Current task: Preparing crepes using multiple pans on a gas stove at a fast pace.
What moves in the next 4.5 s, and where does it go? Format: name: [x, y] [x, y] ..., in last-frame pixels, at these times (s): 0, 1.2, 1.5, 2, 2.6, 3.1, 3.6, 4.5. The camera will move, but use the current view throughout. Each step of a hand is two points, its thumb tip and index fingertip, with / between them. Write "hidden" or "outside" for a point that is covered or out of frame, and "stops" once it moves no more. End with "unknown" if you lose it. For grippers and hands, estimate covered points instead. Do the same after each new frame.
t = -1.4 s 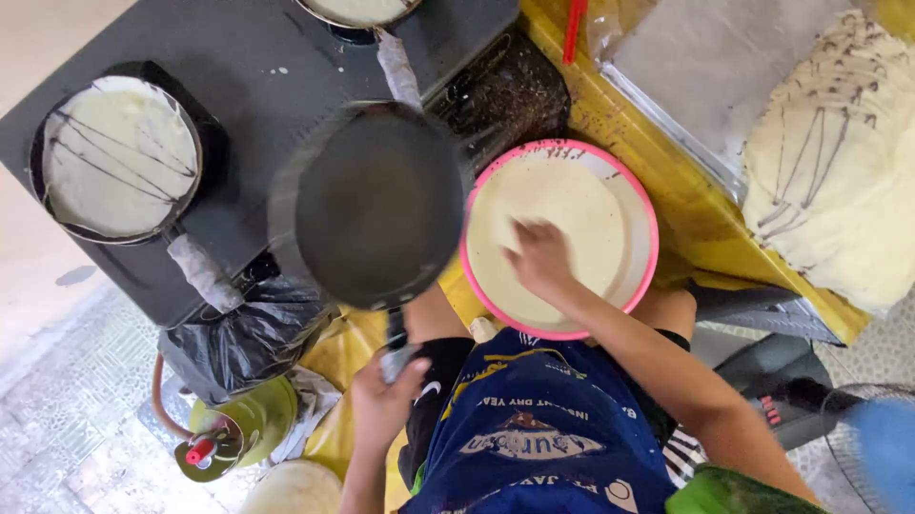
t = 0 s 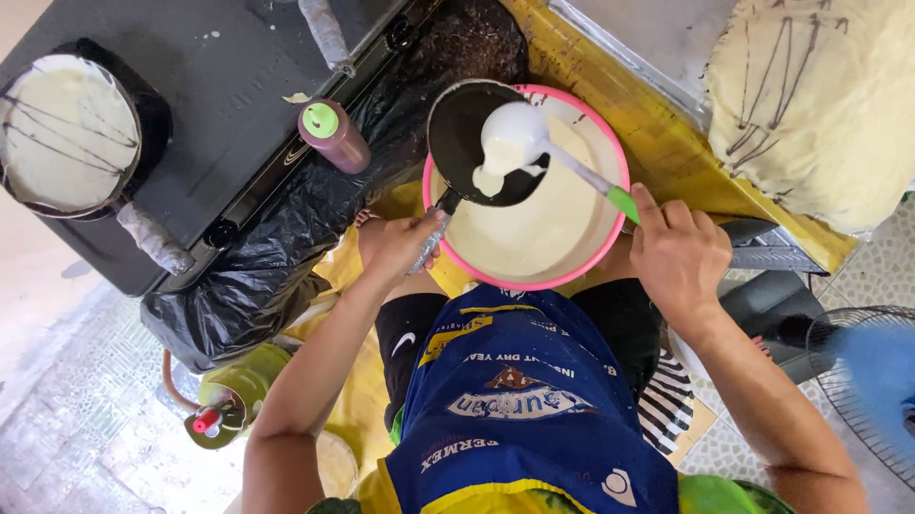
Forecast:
black frying pan with taped handle: [486, 143] [542, 185] [563, 176] [578, 163] [501, 150] [520, 156] [508, 154] [515, 222]
ladle with green handle: [569, 164] [590, 188] [645, 167] [602, 160] [627, 202] [588, 249] [598, 256] [616, 269]
crepe with chocolate stripes: [67, 134] [67, 134] [67, 134] [67, 134] [67, 134] [67, 134] [67, 134] [42, 142]
left hand: [441, 211]/[440, 236] [499, 233]/[485, 252] [493, 263]/[487, 272] [525, 285]/[517, 290] [455, 237]/[425, 253] [447, 231]/[424, 232] [445, 251]/[419, 246] [439, 281]/[438, 280]
right hand: [650, 224]/[636, 188] [647, 244]/[650, 210] [689, 238]/[704, 203] [677, 236]/[670, 196] [672, 247]/[679, 222] [624, 274]/[616, 283] [579, 256]/[598, 232] [138, 224]/[162, 241]

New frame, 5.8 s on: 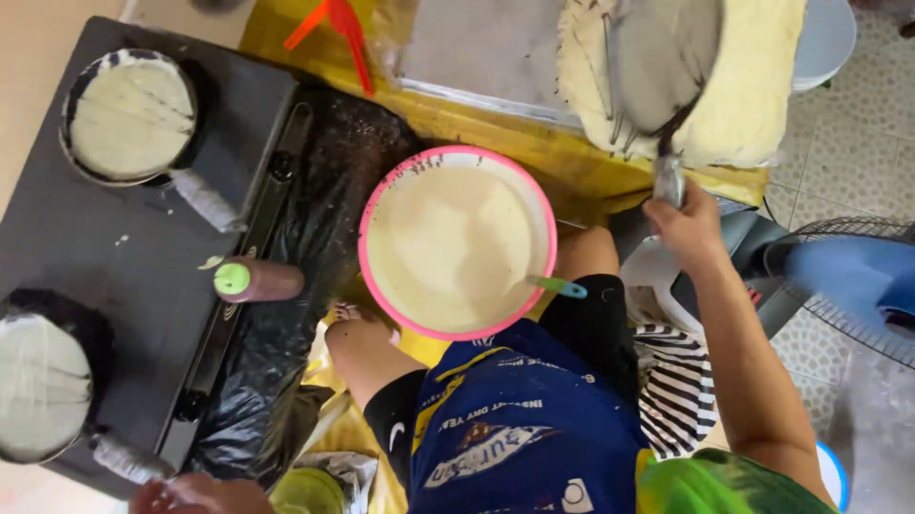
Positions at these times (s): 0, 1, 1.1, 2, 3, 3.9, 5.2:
black frying pan with taped handle: [665, 57] [312, 126] [235, 189] outside outside outside [441, 258]
chocolate squeeze bottle with green cap: [259, 280] [259, 280] [259, 280] [259, 280] [259, 280] [259, 280] [520, 243]
crepe with chocolate stripes: [662, 57] [599, 79] [599, 79] [611, 73] stops
left hand: [159, 486]/[151, 481] [433, 303]/[390, 259] [421, 315]/[382, 289] [557, 64]/[528, 49] [608, 21]/outside [230, 424]/[211, 422] [469, 352]/[461, 355]
right hand: [652, 204]/[659, 203] [420, 258]/[429, 263] [388, 271]/[378, 309] [650, 37]/[659, 39] [672, 25]/outside [389, 257]/[375, 212] [517, 289]/[536, 236]

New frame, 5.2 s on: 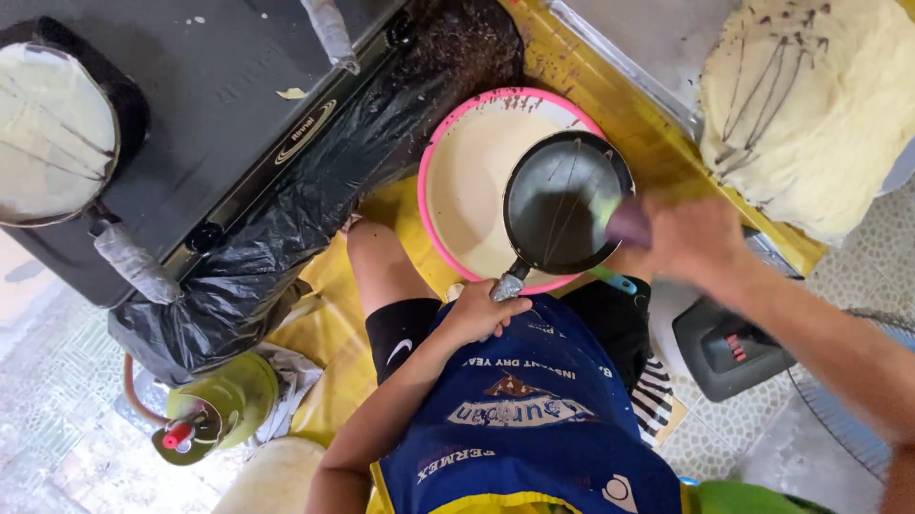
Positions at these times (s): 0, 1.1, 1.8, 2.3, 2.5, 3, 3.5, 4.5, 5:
black frying pan with taped handle: [568, 201] [441, 178] [488, 154] [500, 139] [467, 125] [487, 113] [534, 177] [519, 164] [528, 172]
ladle with green handle: [612, 278] [605, 280] [643, 188] [592, 174] [604, 133] [605, 165] [594, 173] [628, 217] [590, 262]
chocolate squeeze bottle with green cap: [629, 221] [322, 141] stops
left hand: [529, 304]/[511, 305] [428, 305]/[407, 308] [436, 241]/[408, 241] [472, 221]/[459, 239] [455, 214]/[443, 233] [503, 247]/[496, 251] [508, 228]/[488, 244] [463, 251]/[433, 245] [460, 236]/[434, 235]
right hand: [621, 263]/[653, 221] [559, 252]/[565, 242] [700, 219]/[710, 219] [659, 227]/[647, 199] [669, 202]/[661, 170] [692, 227]/[676, 202] [642, 230]/[647, 196] [661, 261]/[671, 243] [618, 289]/[613, 306]

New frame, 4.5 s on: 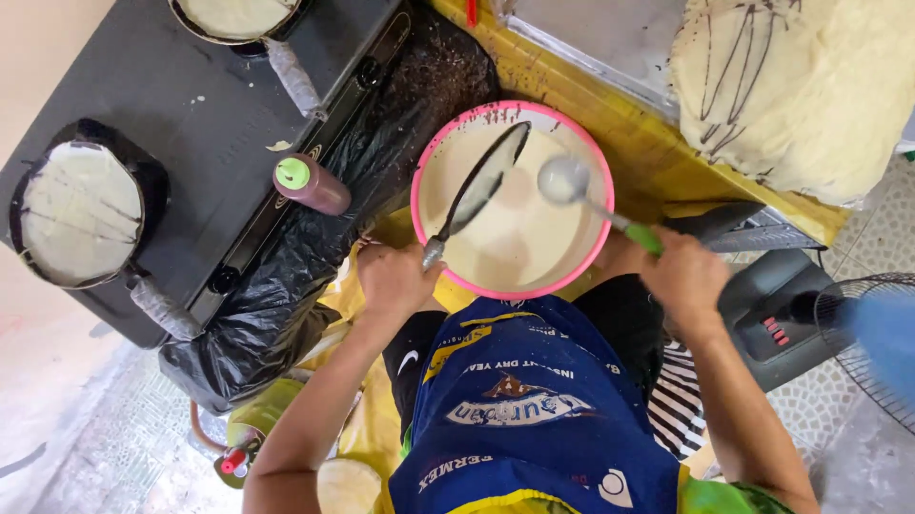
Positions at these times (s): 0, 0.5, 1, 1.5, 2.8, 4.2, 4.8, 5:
black frying pan with taped handle: [488, 178] [495, 185] [498, 182] [446, 157] [238, 5] stops
black frying pan with taped handle: [236, 13] [236, 13] [236, 13] outside [754, 65] [179, 253] [507, 221] [504, 214]
ladle with green handle: [603, 213] [570, 262] [575, 272] hidden [588, 277] stops
chocolate squeeze bottle with green cap: [312, 184] [312, 184] [312, 184] [312, 184] [312, 184] [334, 168] [549, 220] [573, 202]
crepe with chocolate stripes: [236, 13] [236, 13] [236, 13] outside hidden [724, 81] stops
left hand: [440, 267]/[413, 265] [431, 253]/[407, 255] [415, 255]/[409, 255] [441, 251]/[430, 273] [496, 245]/[507, 260] [287, 361]/[297, 376] [485, 315]/[476, 332] [485, 314]/[476, 332]
right hand: [645, 252]/[654, 232] [607, 285]/[603, 302] [569, 261]/[583, 244] [262, 50]/[268, 81] [764, 194]/[796, 149] [307, 197]/[327, 149] [547, 259]/[564, 214] [570, 250]/[584, 202]

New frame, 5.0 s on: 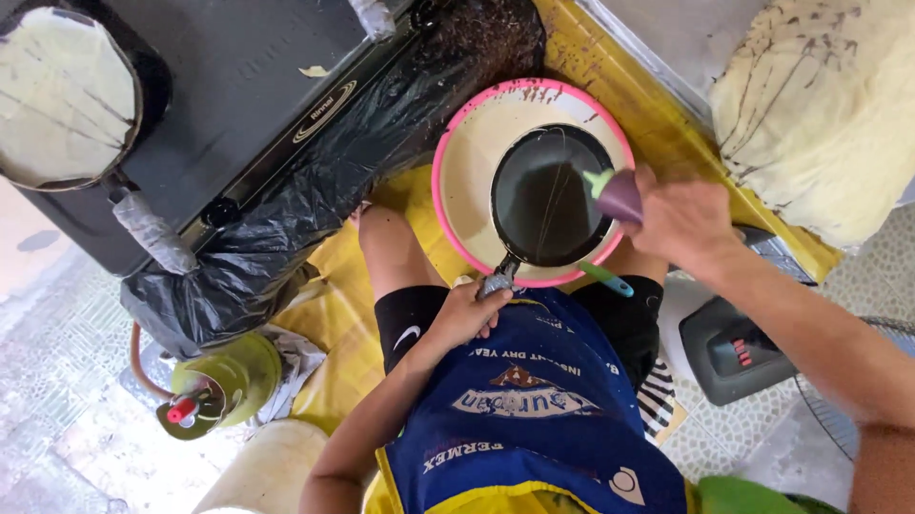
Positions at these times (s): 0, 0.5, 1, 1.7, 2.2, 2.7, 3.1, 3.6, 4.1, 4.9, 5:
black frying pan with taped handle: [553, 196] [345, 140] [236, 9] outside outside outside [593, 15] [494, 170] [515, 149] [504, 122] [505, 108]
ladle with green handle: [605, 277] [605, 277] [605, 277] [605, 277] [605, 277] [605, 277] [605, 248] [604, 208] [631, 205] [621, 138] [614, 146]
chocolate squeeze bottle with green cap: [625, 197] [524, 129] [440, 123] [347, 116] stops
left hand: [510, 294]/[494, 310] [383, 295]/[380, 310] [407, 265]/[378, 256] [778, 72]/[762, 36] [805, 62]/[807, 21] [792, 71]/[773, 37] [557, 163]/[543, 179] [451, 258]/[429, 273] [467, 216]/[447, 241] [486, 230]/[492, 248] [498, 226]/[500, 242]
right hand: [617, 245]/[638, 200] [498, 152]/[523, 101] [448, 142]/[452, 102] [803, 91]/[810, 86] [850, 87]/[857, 74] [844, 121]/[867, 96] [600, 255]/[607, 230] [635, 239]/[631, 238] [688, 243]/[690, 217] [679, 210]/[672, 174] [678, 219]/[670, 185]

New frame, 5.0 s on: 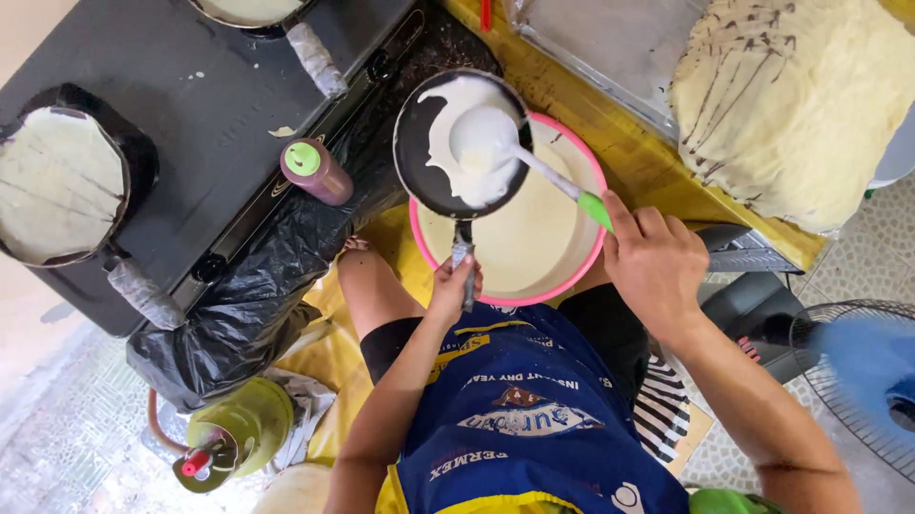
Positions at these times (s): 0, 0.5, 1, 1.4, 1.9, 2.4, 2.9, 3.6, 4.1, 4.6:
black frying pan with taped handle: [57, 186] [57, 186] [57, 186] [57, 186] [57, 186] [57, 186] [54, 177] [427, 98] [783, 138] [764, 94]
black frying pan with taped handle: [462, 144] [519, 191] [533, 168] [515, 172] [512, 195] [474, 172] [422, 135] [2, 186] [67, 178] [89, 166]
ladle with green handle: [548, 171] [562, 178] [605, 181] [594, 242] [574, 272] [580, 276] [586, 281] stops
crepe with chocolate stripes: [57, 186] [57, 186] [57, 186] [57, 186] [57, 186] [57, 186] [54, 177] [422, 97] [780, 137] hidden
left hand: [470, 254]/[476, 268] [482, 237]/[470, 261] [470, 257]/[461, 272] [447, 248]/[424, 251] [424, 262]/[428, 270] [446, 262]/[432, 268] [317, 232]/[329, 244] [114, 262]/[155, 269] [71, 269]/[112, 284] [234, 373]/[168, 349]
right hand: [623, 229]/[607, 200] [607, 230]/[611, 200] [649, 243]/[661, 213] [635, 275]/[635, 259] [599, 287]/[590, 290] [521, 288]/[528, 279] [86, 280]/[106, 289] [527, 235]/[485, 207] [714, 268]/[718, 255] [781, 212]/[807, 173]

